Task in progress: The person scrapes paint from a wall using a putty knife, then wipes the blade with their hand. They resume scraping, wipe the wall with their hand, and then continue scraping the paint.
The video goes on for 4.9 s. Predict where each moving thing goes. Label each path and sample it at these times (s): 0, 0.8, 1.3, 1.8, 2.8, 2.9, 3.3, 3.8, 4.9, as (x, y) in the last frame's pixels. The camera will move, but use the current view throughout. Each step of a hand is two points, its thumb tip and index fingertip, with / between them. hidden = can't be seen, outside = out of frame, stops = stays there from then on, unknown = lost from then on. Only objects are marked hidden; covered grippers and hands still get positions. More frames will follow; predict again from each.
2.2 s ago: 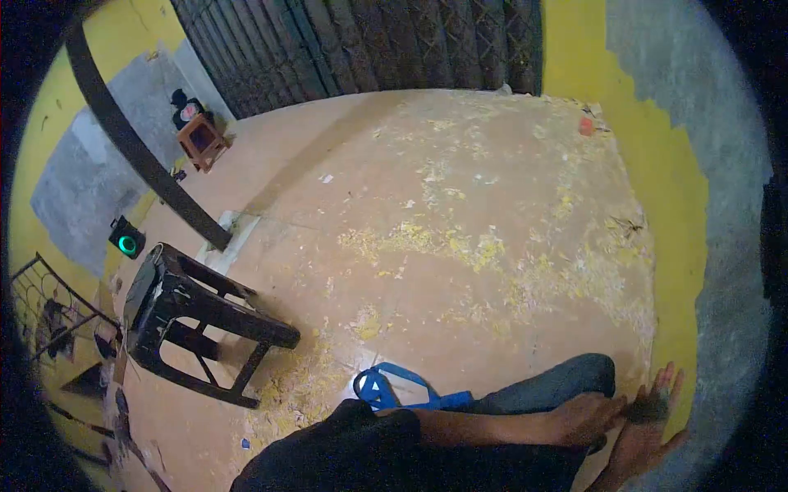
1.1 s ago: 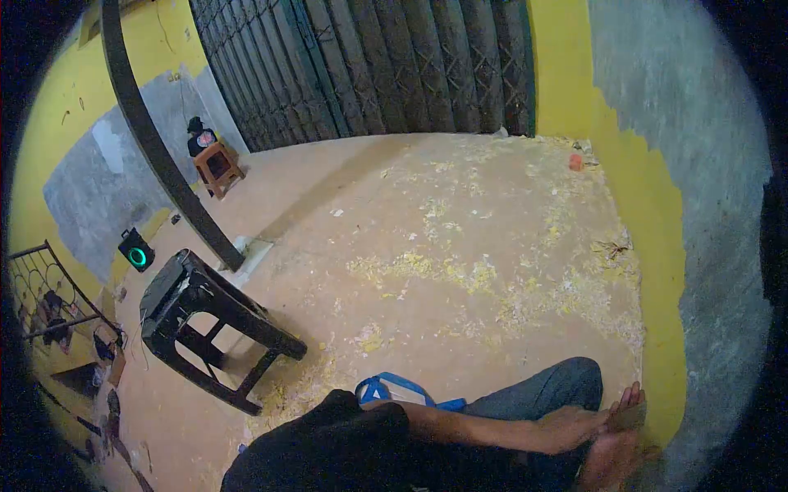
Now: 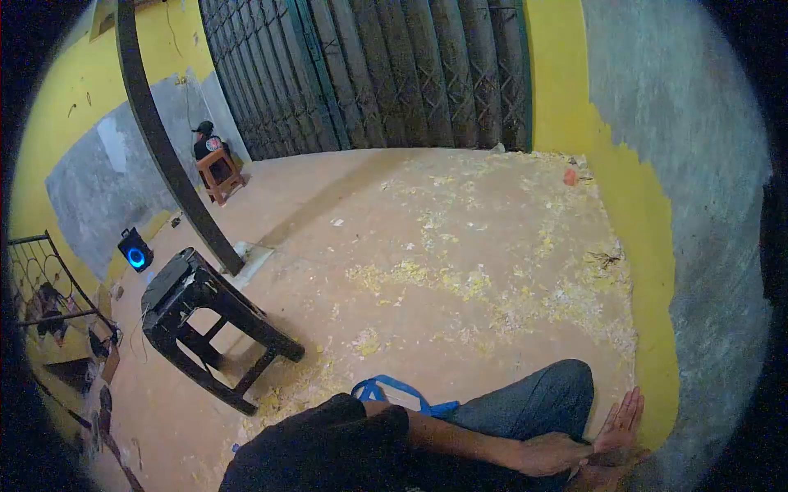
metal putty knife with yellow handle: (593, 459) (591, 447) (595, 447) (592, 491) outside outside outside (658, 445) (614, 466)
left hand: (577, 459)/(586, 453) (576, 458)/(573, 451) (582, 454)/(579, 447) outside/(577, 487) outside outside outside (657, 451)/(638, 454) (604, 473)/(606, 460)
right hand: (652, 440)/(647, 404) (649, 474)/(666, 415) (655, 474)/(657, 415) unknown

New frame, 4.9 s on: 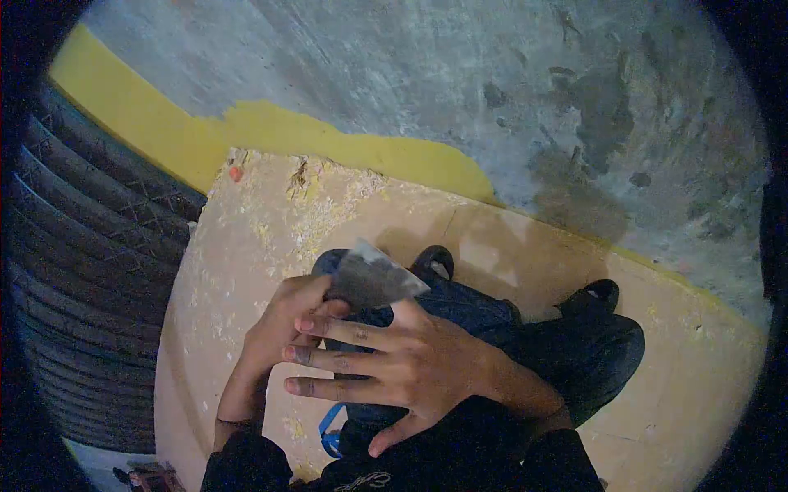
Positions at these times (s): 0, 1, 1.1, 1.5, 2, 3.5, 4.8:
metal putty knife with yellow handle: (350, 288) (322, 345) (318, 348) (298, 352) (270, 345) (267, 282) (340, 306)
left hand: (345, 307)/(334, 299) (303, 355)/(313, 351) (298, 356)/(306, 351) (279, 361)/(285, 357) (251, 355)/(254, 351) (261, 288)/(265, 299) (348, 319)/(341, 303)
right hand: (376, 451)/(298, 384) (367, 446)/(287, 412) (366, 442)/(291, 411) (367, 428)/(296, 401) (360, 418)/(292, 393) (357, 424)/(298, 381) (364, 395)/(304, 361)

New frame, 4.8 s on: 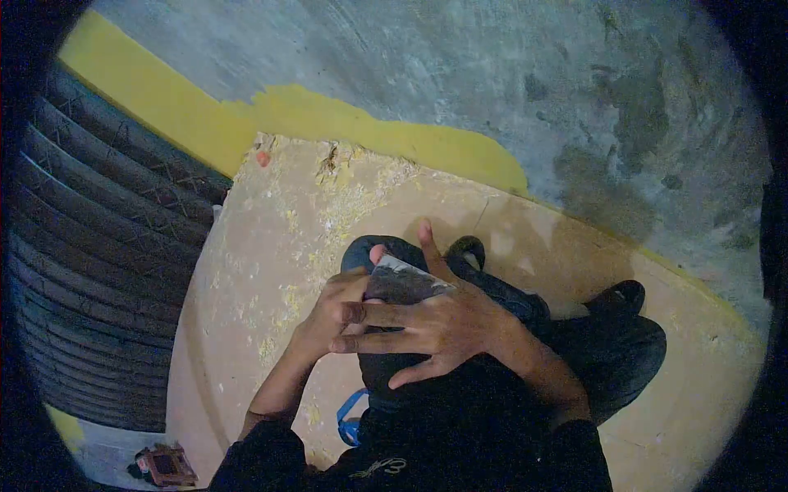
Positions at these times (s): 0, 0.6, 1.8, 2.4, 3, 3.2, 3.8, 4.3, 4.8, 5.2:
metal putty knife with yellow handle: (379, 292) (357, 309) (326, 323) (300, 273) (360, 251) (380, 257) (387, 294) (353, 269) (369, 229) (385, 203)
left hand: (387, 306)/(380, 289) (341, 316)/(338, 320) (308, 331)/(308, 333) (296, 282)/(295, 300) (359, 264)/(354, 265) (377, 269)/(369, 268) (374, 304)/(364, 311) (343, 271)/(352, 296) (364, 232)/(362, 248) (382, 208)/(379, 231)
right hand: (399, 384)/(341, 348) (393, 391)/(331, 361) (393, 384)/(332, 368) (396, 359)/(340, 328) (408, 376)/(358, 308) (413, 373)/(364, 297) (414, 369)/(368, 345) (421, 335)/(376, 294) (425, 257)/(414, 196) (430, 254)/(414, 204)

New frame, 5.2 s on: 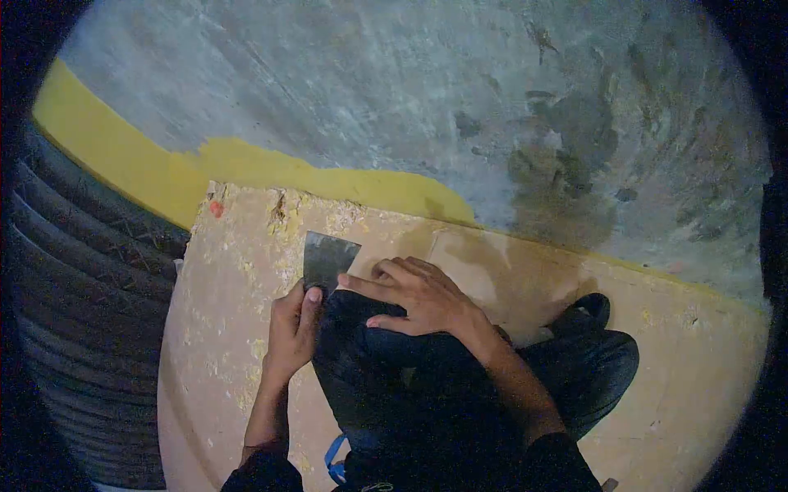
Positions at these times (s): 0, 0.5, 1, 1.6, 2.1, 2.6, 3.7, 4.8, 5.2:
metal putty knife with yellow handle: (320, 278) (292, 255) (425, 215) (501, 229) (492, 236) (490, 231) (486, 232) (492, 229) (494, 232)
left hand: (316, 285)/(319, 305) (284, 250)/(302, 269) (425, 226)/(441, 238) (502, 232)/(482, 225) (491, 241)/(475, 228) (495, 231)/(471, 217) (500, 235)/(473, 216) (504, 233)/(495, 222) (504, 236)/(494, 224)
right hand: (373, 320)/(347, 277) (532, 168)/(617, 139) (542, 222)/(567, 204) (514, 257)/(521, 251) (505, 263)/(510, 252) (498, 249)/(508, 248) (501, 237)/(498, 243) (504, 246)/(505, 250) (511, 250)/(512, 253)

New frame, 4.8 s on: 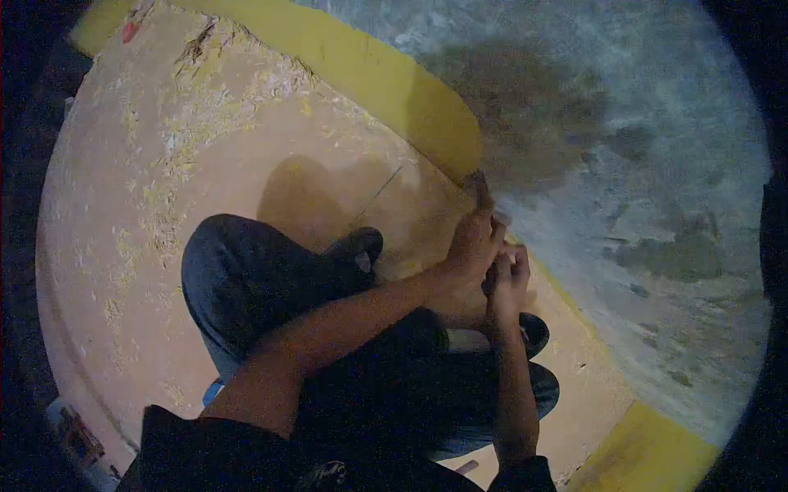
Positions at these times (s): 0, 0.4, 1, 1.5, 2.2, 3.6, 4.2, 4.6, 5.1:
left hand: (499, 223)/(492, 201) (496, 226)/(492, 203) (498, 222)/(492, 200) (486, 222)/(468, 182) (491, 226)/(468, 183) (498, 225)/(477, 190) (496, 219)/(475, 172) (498, 227)/(491, 204) (506, 227)/(481, 183)

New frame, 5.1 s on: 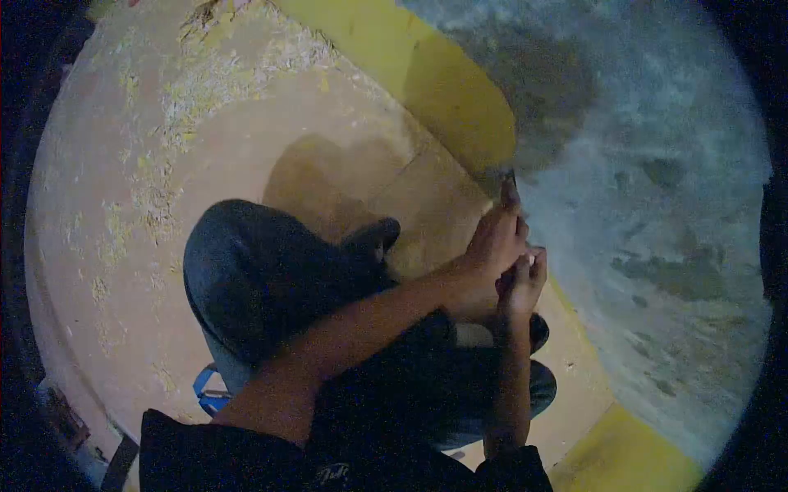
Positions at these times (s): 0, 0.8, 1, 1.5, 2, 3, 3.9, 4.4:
metal putty knife with yellow handle: (516, 207) (523, 201) (519, 194) (525, 188) (534, 194) (511, 177) (519, 190) (520, 184)
left hand: (524, 227)/(504, 180) (526, 225)/(513, 180) (529, 222)/(510, 170) (545, 224)/(529, 194) (540, 218)/(528, 169) (530, 205)/(521, 192) (528, 209)/(522, 195) (532, 197)/(525, 187)
right hand: (522, 243)/(518, 245) (527, 250)/(523, 251) (530, 246)/(524, 248) (535, 239)/(532, 240) (545, 244)/(540, 247) (533, 232)/(528, 239) (533, 237)/(528, 244) (530, 229)/(526, 236)

